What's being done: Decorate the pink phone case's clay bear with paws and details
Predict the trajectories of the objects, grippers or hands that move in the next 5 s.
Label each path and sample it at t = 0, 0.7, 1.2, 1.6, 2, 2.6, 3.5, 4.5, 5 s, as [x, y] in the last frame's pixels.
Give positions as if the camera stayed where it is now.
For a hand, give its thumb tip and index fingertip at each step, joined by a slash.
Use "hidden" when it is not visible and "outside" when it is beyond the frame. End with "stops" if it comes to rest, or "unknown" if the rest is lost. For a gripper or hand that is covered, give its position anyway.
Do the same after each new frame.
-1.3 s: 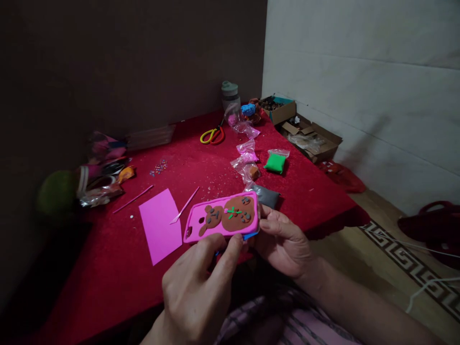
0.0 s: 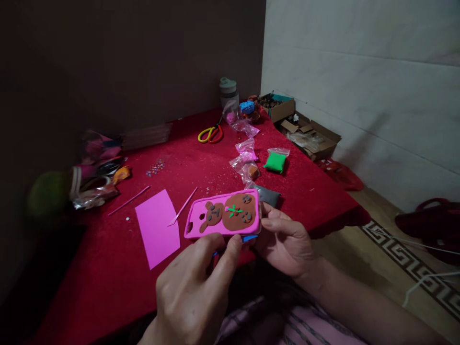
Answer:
blue sculpting tool: [227, 248] [228, 246] [228, 244] [224, 248] [233, 272] [187, 253] [194, 239] [192, 235] [161, 275]
left hand: [224, 249]/[236, 239] [221, 250]/[237, 236] [226, 254]/[239, 235] [220, 254]/[232, 240] [219, 278]/[230, 269] [177, 262]/[186, 260] [178, 247]/[194, 235] [183, 235]/[188, 237] [183, 272]/[186, 268]
right hand: [261, 223]/[248, 206] [257, 219]/[248, 207] [254, 224]/[250, 208] [248, 227]/[247, 204] [258, 212]/[250, 212] [266, 210]/[253, 203] [253, 230]/[248, 190] [254, 239]/[244, 204] [258, 226]/[251, 192]

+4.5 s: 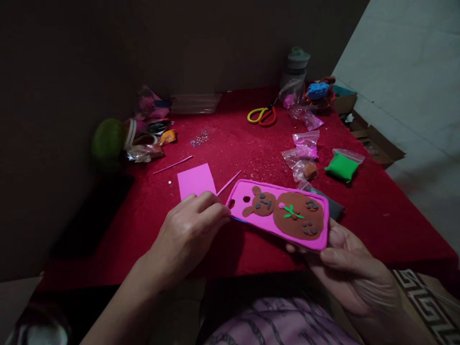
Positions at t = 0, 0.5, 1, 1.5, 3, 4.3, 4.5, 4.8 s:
pink phone case with clay bear: [277, 213] [277, 209] [259, 222] [259, 235] [253, 175] [253, 178] [253, 177] [259, 172]
blue sculpting tool: [233, 218] [205, 251] [188, 230] [187, 179] [227, 156] [231, 159] [228, 159] [220, 154]
left hand: [225, 216]/[228, 219] [231, 258]/[227, 252] [221, 231]/[216, 241] [217, 199]/[212, 201] [224, 170]/[232, 150] [231, 172]/[235, 153] [229, 171]/[234, 153] [219, 167]/[226, 154]
right hand: [318, 252]/[304, 206] [326, 240]/[314, 194] [320, 283]/[295, 207] [284, 170]/[282, 185] [281, 162]/[268, 159] [281, 157]/[262, 149] [281, 160]/[261, 149] [285, 159]/[279, 155]

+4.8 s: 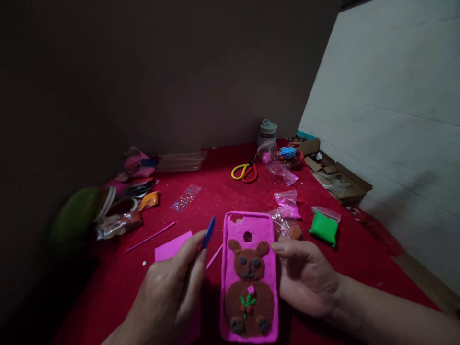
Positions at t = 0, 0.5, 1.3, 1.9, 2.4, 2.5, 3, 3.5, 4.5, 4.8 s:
pink phone case with clay bear: [249, 276] [262, 288] [264, 296] [252, 296] [249, 302] [249, 302] [249, 300] stops
blue sculpting tool: [207, 237] [213, 220] [251, 230] [232, 215] [236, 222] [236, 225] [238, 228] [243, 227] stops
left hand: [206, 256]/[213, 235] [198, 230]/[216, 218] [230, 224]/[246, 230] [223, 214]/[232, 214] [228, 220]/[237, 223] [228, 220]/[235, 225] [232, 222]/[235, 229] [233, 219]/[237, 226] [227, 220]/[240, 224] [227, 219]/[242, 225]
right hand: [274, 251]/[266, 255] [281, 279]/[247, 275] [280, 282]/[248, 272] [258, 244]/[246, 255] [249, 251]/[234, 258] [249, 254]/[233, 256] [249, 250]/[245, 243] [250, 250]/[255, 247] [252, 250]/[258, 248] [253, 248]/[258, 247]

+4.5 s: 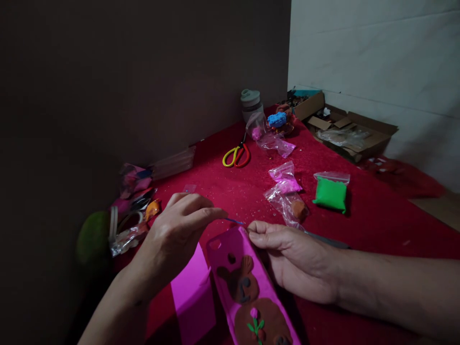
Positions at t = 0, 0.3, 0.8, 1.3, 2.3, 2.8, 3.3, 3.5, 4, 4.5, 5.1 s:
pink phone case with clay bear: [249, 290] [249, 290] [248, 289] [246, 285] [249, 288] [250, 292] [260, 299] [263, 295] [268, 272] [261, 291] [265, 310]
blue sculpting tool: [230, 219] [230, 220] [227, 218] [223, 217] hidden hidden [159, 253] [160, 254] [158, 280] stops
pink flat-bladed sculpting tool: [206, 276] [206, 276] [206, 276] [206, 276] [206, 276] [206, 276] [206, 276] [206, 276] [216, 260] [167, 243] hidden
left hand: [211, 217]/[227, 217] [210, 216]/[227, 218] [206, 218]/[223, 215] [205, 215]/[220, 213] [190, 214]/[192, 218] [205, 214]/[200, 217] unknown
right hand: [245, 240]/[251, 237] [247, 237]/[252, 236] [247, 236]/[253, 235] [249, 233]/[252, 232] [249, 229]/[252, 230] [246, 233]/[250, 238] [247, 235]/[235, 234] [251, 230]/[236, 225] [258, 217]/[239, 219] [249, 227]/[245, 228] [249, 247]/[241, 254]

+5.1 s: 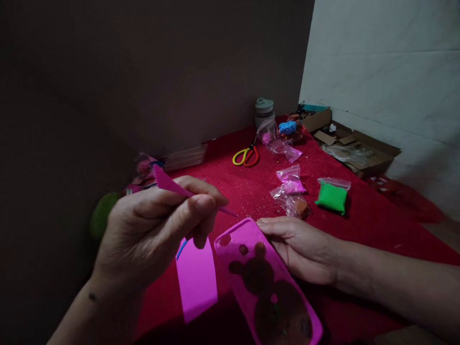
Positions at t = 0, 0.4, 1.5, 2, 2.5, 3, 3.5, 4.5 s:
pink phone case with clay bear: [266, 285] [266, 277] [270, 278] [271, 278] stops
pink flat-bladed sculpting tool: [188, 195] [215, 198] [224, 213] stops
left hand: [212, 201]/[225, 216] [229, 202]/[226, 210] [240, 226]/[239, 233] stops
right hand: [254, 233]/[249, 235] [251, 231]/[264, 238] [255, 222]/[263, 226] stops

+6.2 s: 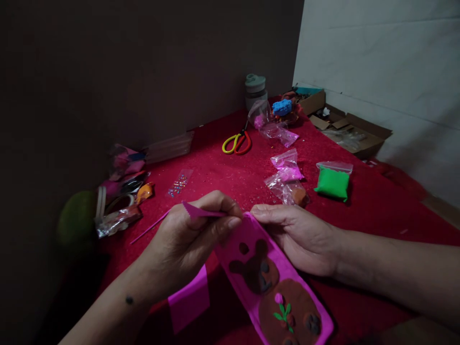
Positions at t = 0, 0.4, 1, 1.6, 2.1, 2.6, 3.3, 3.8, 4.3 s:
pink phone case with clay bear: [272, 282] [271, 280] [271, 279] [261, 279] [256, 259] [255, 257] [265, 207] stops
pink flat-bladed sculpting tool: [212, 214] [206, 212] [211, 215] [148, 184] [126, 211] [130, 225] [140, 214] [154, 228] [199, 207]
left hand: [235, 221]/[239, 228] [235, 219]/[236, 229] [235, 222]/[239, 229] [187, 175]/[196, 183] [148, 190]/[173, 190] [168, 207]/[178, 210] [170, 202]/[182, 204] [183, 211]/[195, 201] [206, 215]/[213, 205]
right hand: [250, 219]/[258, 221] [250, 218]/[254, 220] [251, 218]/[256, 220] [251, 209]/[252, 213] [254, 195]/[240, 197] [256, 193]/[244, 197] [278, 159]/[256, 157] [280, 159]/[261, 158] [278, 162]/[253, 156]

